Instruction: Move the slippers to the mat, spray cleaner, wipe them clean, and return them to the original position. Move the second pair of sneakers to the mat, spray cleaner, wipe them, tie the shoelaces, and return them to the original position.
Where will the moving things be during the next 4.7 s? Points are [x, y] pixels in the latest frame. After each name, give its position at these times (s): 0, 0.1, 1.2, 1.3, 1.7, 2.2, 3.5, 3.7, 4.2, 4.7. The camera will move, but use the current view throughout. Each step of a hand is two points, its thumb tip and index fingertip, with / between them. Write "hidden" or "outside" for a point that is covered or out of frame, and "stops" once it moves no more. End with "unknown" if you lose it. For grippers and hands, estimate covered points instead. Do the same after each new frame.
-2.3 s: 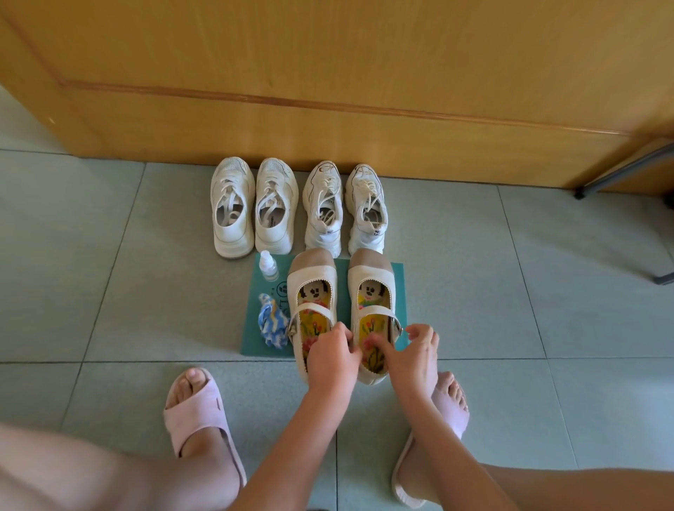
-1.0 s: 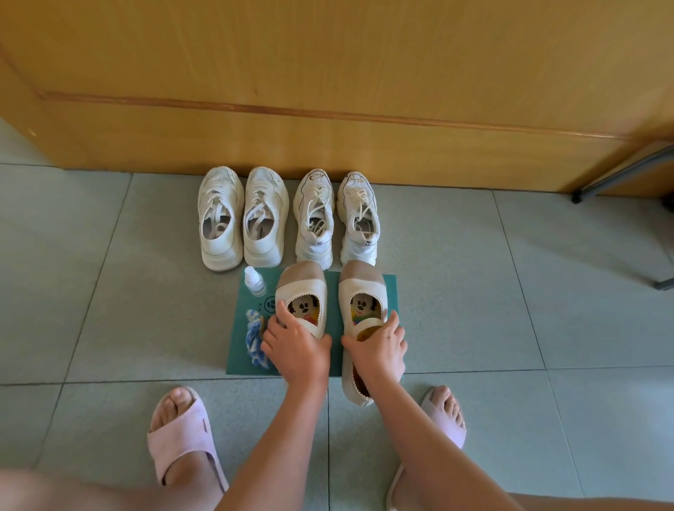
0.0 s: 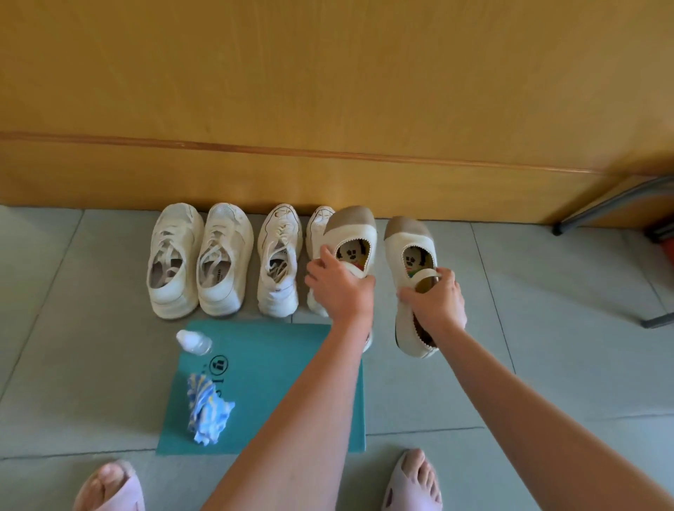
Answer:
cream strap flat with brown toe (left shoe): [349, 269] [363, 255] [376, 258] [375, 258] [377, 256] [376, 262] stops
cream strap flat with brown toe (right shoe): [415, 281] [422, 265] [413, 262] stops
white sneaker with dark piping (left shoe): [279, 259] [279, 259] [279, 259] [279, 259] [279, 259] [279, 259] [290, 232] [280, 276] [253, 391] [260, 392]
white sneaker with dark piping (right shoe): [318, 253] [318, 253] [318, 253] [318, 253] [318, 253] [318, 253] [352, 246] [351, 277] [326, 395] [328, 395]
left hand: [368, 277]/[323, 248] [381, 261]/[338, 237] [389, 260]/[358, 245] [388, 258]/[358, 243] [393, 246]/[364, 234] [303, 232]/[266, 221] [297, 219]/[273, 207] [288, 262]/[252, 238] [267, 384]/[229, 354] [280, 378]/[236, 357]
right hand: [401, 289]/[436, 270] [409, 271]/[441, 254] [404, 265]/[430, 253] [405, 265]/[431, 253] [400, 259]/[433, 248] [324, 238]/[355, 228] [344, 240]/[374, 223] [341, 272]/[373, 254] [313, 390]/[348, 368] [311, 390]/[354, 367]

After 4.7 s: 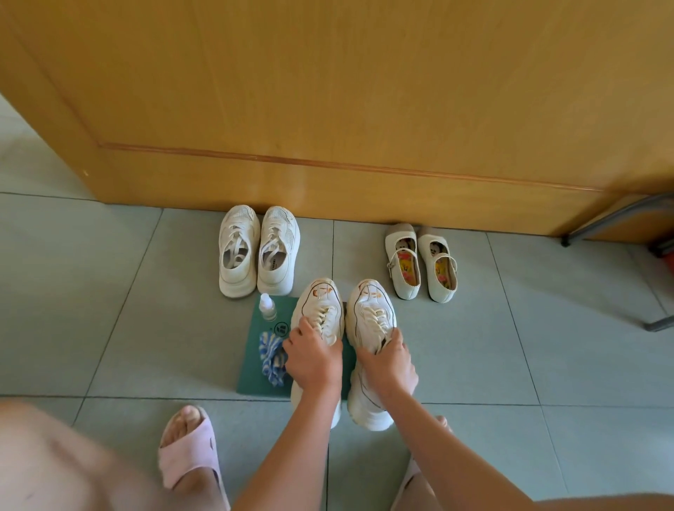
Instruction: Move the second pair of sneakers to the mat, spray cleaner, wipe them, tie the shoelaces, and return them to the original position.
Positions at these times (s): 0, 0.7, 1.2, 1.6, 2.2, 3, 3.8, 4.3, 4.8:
small clear spray bottle: [268, 307] [268, 307] [268, 307] [269, 306] [301, 260] [401, 291] [393, 293] hidden hidden
blue and white wavy-striped cloth: [273, 358] [273, 358] [273, 358] [275, 352] [271, 337] [273, 325] [274, 328] stops
left hand: [337, 335]/[301, 319] [343, 327]/[300, 315] [273, 349]/[252, 338] [281, 348]/[267, 344] [266, 329]/[259, 328] [269, 317]/[265, 314] [271, 320]/[265, 316] stops
right hand: [361, 344]/[393, 332] [358, 334]/[401, 325] [301, 317]/[308, 290] [269, 307]/[272, 282] [300, 248]/[292, 249] [375, 265]/[378, 295] [369, 275]/[389, 298] [375, 269]/[393, 287] [366, 267]/[389, 285]

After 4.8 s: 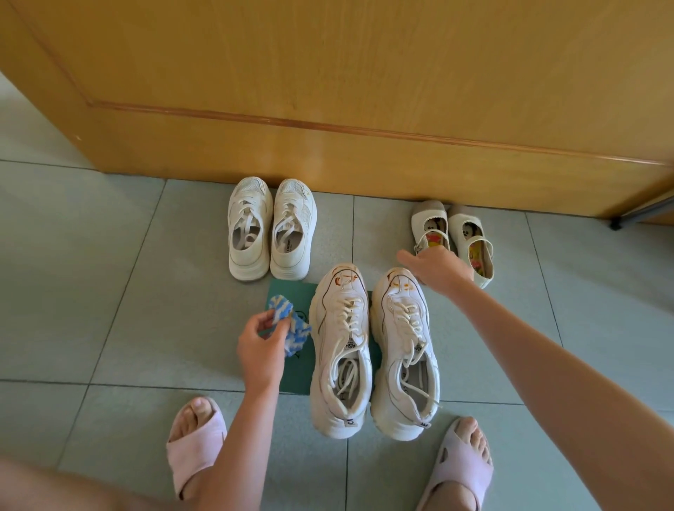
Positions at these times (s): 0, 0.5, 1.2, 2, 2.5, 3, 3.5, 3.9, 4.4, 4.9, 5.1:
blue and white wavy-striped cloth: [290, 325] [283, 324] [281, 324] [241, 322] [240, 306] [331, 270] [396, 280] [408, 283] [425, 284] [434, 287] [437, 282]
left hand: [286, 317]/[279, 311] [279, 316]/[272, 313] [275, 315]/[269, 311] [233, 314]/[226, 308] [231, 294]/[227, 287] [321, 256]/[338, 261] [364, 248]/[370, 252] [383, 259]/[397, 272] [404, 270]/[408, 268] [412, 272]/[409, 268] [408, 275]/[406, 277]
right hand: [397, 253]/[424, 275] [336, 248]/[368, 263] [361, 248]/[390, 266] [280, 297]/[276, 281] [307, 286]/[286, 258] [353, 244]/[339, 253] [419, 275]/[403, 277] [428, 267]/[425, 270] [438, 270]/[430, 268] [445, 265]/[428, 272] [452, 265]/[444, 266]

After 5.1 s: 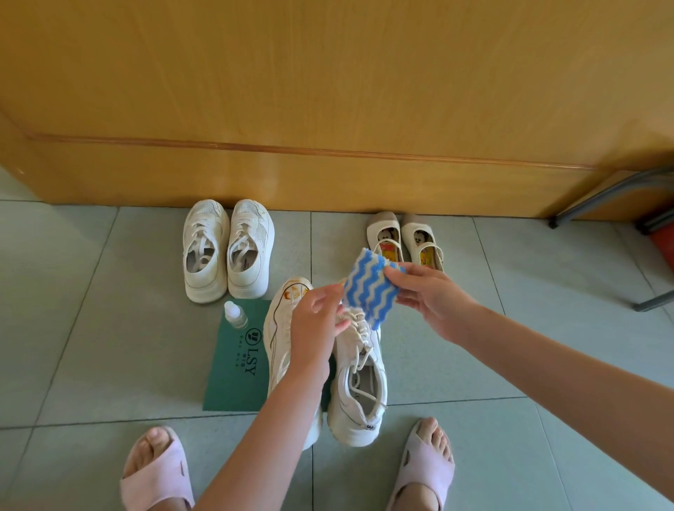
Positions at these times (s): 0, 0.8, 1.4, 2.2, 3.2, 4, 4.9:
blue and white wavy-striped cloth: [371, 289] [358, 310] [383, 272] [359, 289] [329, 287] [361, 280] [363, 288]
left hand: [344, 284]/[344, 286] [347, 279]/[342, 273] [369, 332]/[351, 308] [371, 343]/[351, 331] [367, 338]/[341, 328] [374, 334]/[352, 327] [366, 341]/[339, 325]
right hand: [383, 271]/[379, 272] [357, 304]/[348, 308] [374, 270]/[385, 267] [359, 293]/[356, 287] [330, 277]/[326, 279] [357, 278]/[355, 275] [361, 290]/[358, 283]

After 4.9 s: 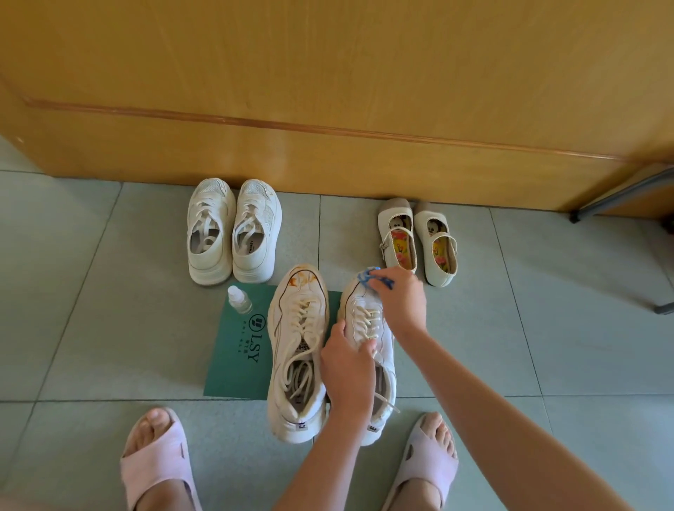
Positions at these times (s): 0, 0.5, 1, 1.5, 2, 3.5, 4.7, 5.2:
blue and white wavy-striped cloth: [374, 278] [365, 263] [351, 275] [343, 290] [368, 278] [382, 275] [341, 302] [367, 281]
right hand: [372, 280]/[369, 272] [371, 257]/[364, 262] [352, 268]/[350, 266] [343, 281]/[341, 285] [371, 280]/[364, 275] [394, 269]/[378, 260] [340, 303]/[334, 301] [364, 281]/[358, 272]

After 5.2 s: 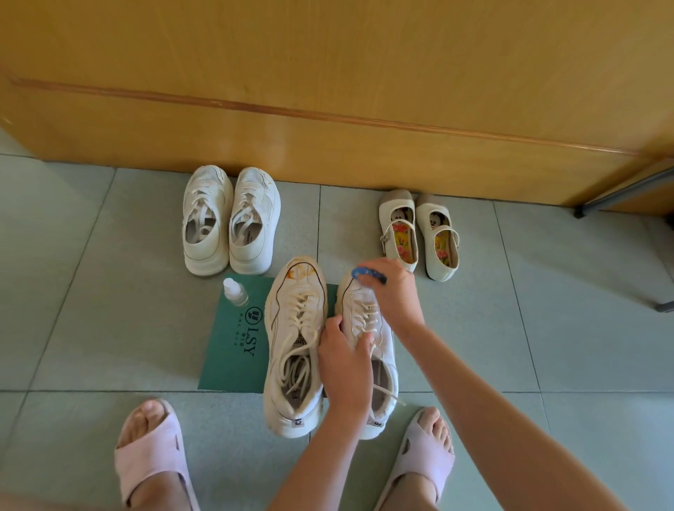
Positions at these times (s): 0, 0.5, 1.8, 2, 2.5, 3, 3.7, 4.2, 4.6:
blue and white wavy-striped cloth: [368, 275] [378, 271] [401, 307] [395, 288] [352, 266] [337, 301] [341, 277] [385, 262] [371, 287]
right hand: [364, 275]/[359, 265] [376, 269]/[372, 260] [397, 302]/[391, 309] [394, 282]/[393, 277] [357, 263]/[352, 268] [339, 292]/[334, 292] [342, 273]/[336, 269] [384, 257]/[380, 245] [372, 288]/[363, 274]

